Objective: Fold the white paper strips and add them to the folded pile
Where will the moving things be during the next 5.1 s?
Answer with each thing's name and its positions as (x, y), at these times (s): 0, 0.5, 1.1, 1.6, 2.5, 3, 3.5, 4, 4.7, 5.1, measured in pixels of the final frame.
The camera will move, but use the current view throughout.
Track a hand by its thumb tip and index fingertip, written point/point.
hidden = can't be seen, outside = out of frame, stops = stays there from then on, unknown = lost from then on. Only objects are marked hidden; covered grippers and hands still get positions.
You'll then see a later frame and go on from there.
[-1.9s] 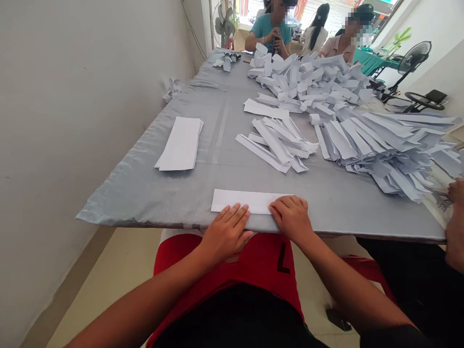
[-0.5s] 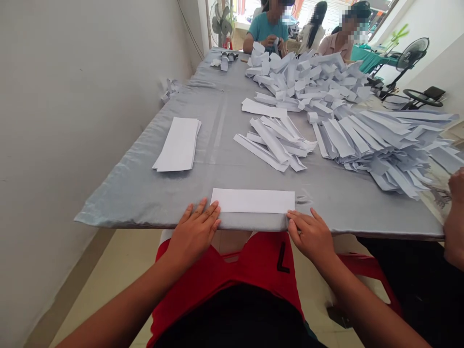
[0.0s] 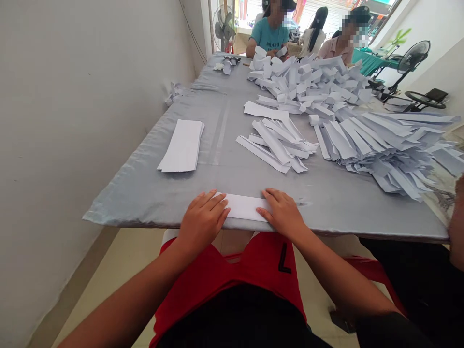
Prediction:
white paper strip: (248, 207) (248, 200) (249, 204) (249, 205) (247, 205) (249, 205) (252, 208) (249, 221) (244, 245) (237, 246)
left hand: (225, 208)/(229, 201) (228, 201)/(238, 189) (225, 207)/(236, 200) (224, 208)/(237, 202) (207, 208)/(216, 197) (215, 208)/(220, 196) (223, 204)/(219, 186) (239, 192)/(234, 193) (232, 197)/(235, 195) (234, 195)/(234, 199)
right hand: (260, 204)/(261, 191) (257, 201)/(256, 190) (258, 206)/(251, 200) (259, 207)/(253, 202) (282, 215)/(273, 204) (279, 210)/(273, 198) (253, 216)/(250, 203) (237, 197)/(241, 199) (243, 196)/(240, 194) (242, 198)/(238, 196)

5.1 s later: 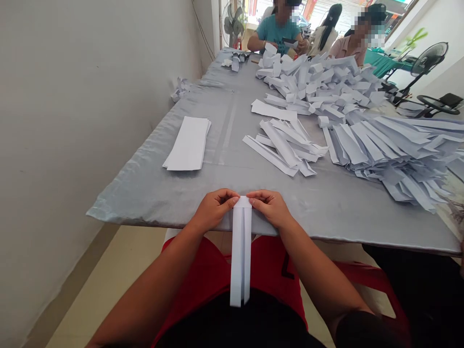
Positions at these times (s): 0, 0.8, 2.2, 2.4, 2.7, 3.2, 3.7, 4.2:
white paper strip: (241, 250) (232, 218) (265, 162) stops
white paper strip: (188, 143) (188, 143) (190, 144) (190, 139) (228, 167) (247, 185) stops
left hand: (240, 198)/(239, 201) (221, 183)/(224, 176) (179, 168)/(180, 169) (175, 159)/(177, 162) (220, 199)/(225, 201) (240, 211)/(243, 208) (240, 226)/(246, 217) (242, 231)/(245, 214)
right hand: (248, 201)/(243, 199) (264, 190)/(256, 173) (289, 204)/(284, 196) (290, 203)/(285, 196) (287, 202)/(281, 195) (250, 212)/(248, 209) (253, 212)/(248, 206) (256, 212)/(249, 205)

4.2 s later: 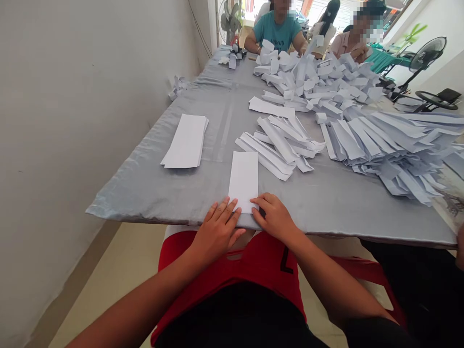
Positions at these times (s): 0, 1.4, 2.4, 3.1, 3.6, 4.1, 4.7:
left hand: (241, 227)/(243, 210) (240, 233)/(239, 214) (245, 236)/(246, 214) (231, 232)/(237, 219) (232, 228)/(237, 219) (226, 225)/(233, 220) (234, 222)/(240, 205)
right hand: (254, 208)/(247, 201) (254, 205)/(247, 199) (248, 223)/(239, 213) (261, 220)/(254, 214) (246, 221)/(239, 215) (263, 219)/(256, 217) (244, 216)/(247, 218)

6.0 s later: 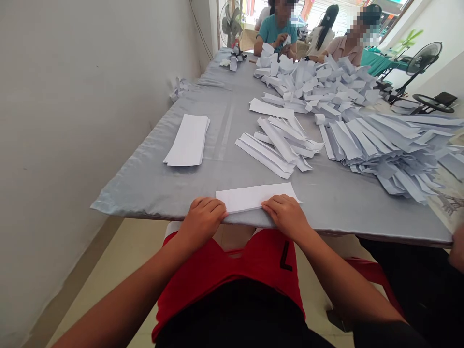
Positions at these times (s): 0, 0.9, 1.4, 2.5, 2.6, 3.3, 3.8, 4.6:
left hand: (224, 209)/(223, 215) (241, 231)/(242, 207) (240, 230)/(243, 207) (233, 228)/(235, 208) (232, 229)/(233, 209) (224, 222)/(231, 210) (237, 201)/(241, 191) (234, 205)/(243, 199)
right hand: (264, 205)/(261, 206) (264, 200)/(262, 197) (249, 222)/(244, 206) (284, 221)/(279, 206) (289, 219)/(285, 204) (298, 217)/(291, 204) (257, 206)/(260, 188) (258, 208)/(255, 200)

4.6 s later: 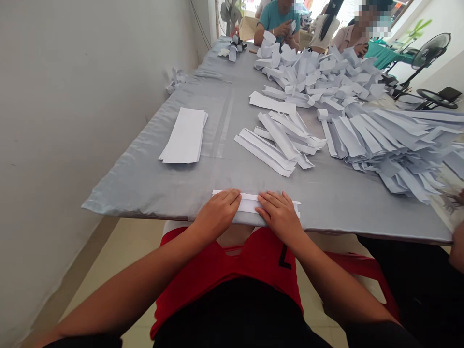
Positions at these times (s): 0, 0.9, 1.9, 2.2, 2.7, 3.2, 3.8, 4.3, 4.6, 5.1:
white paper strip: (255, 203) (254, 204) (255, 207) (250, 210) (250, 214) (248, 222) (236, 239) (234, 230) (232, 232) (238, 219)
left hand: (232, 204)/(242, 198) (225, 203)/(233, 196) (215, 202)/(218, 195) (221, 200)/(222, 190) (232, 188)/(226, 182) (239, 190)/(234, 193) (233, 191)/(234, 194) (237, 191)/(235, 187) (237, 192)/(238, 182) (215, 174)/(217, 170)
right hand: (258, 206)/(254, 198) (275, 211)/(257, 201) (299, 212)/(289, 198) (261, 221)/(264, 206) (246, 223)/(250, 212) (247, 187)/(248, 196) (250, 193)/(245, 193) (247, 192)/(246, 190) (241, 198)/(239, 186) (273, 186)/(262, 177)

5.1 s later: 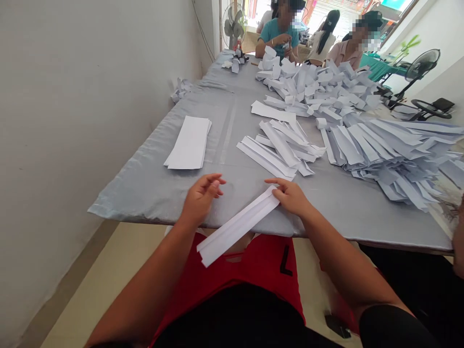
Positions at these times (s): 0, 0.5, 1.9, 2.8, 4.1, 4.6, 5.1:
white paper strip: (240, 224) (267, 165) (275, 156) stops
white paper strip: (188, 142) (188, 142) (190, 142) (239, 183) stops
left hand: (219, 179)/(221, 176) (191, 177)/(192, 173) (182, 165)/(180, 169) (238, 211)/(235, 213) (242, 234)/(244, 212) (240, 236)/(243, 218) (241, 237)/(245, 219)
right hand: (275, 191)/(263, 183) (290, 175)/(294, 168) (292, 173)/(290, 171) (249, 213)/(248, 216) (251, 210)/(245, 203) (251, 208)/(246, 195) (250, 206)/(247, 196)

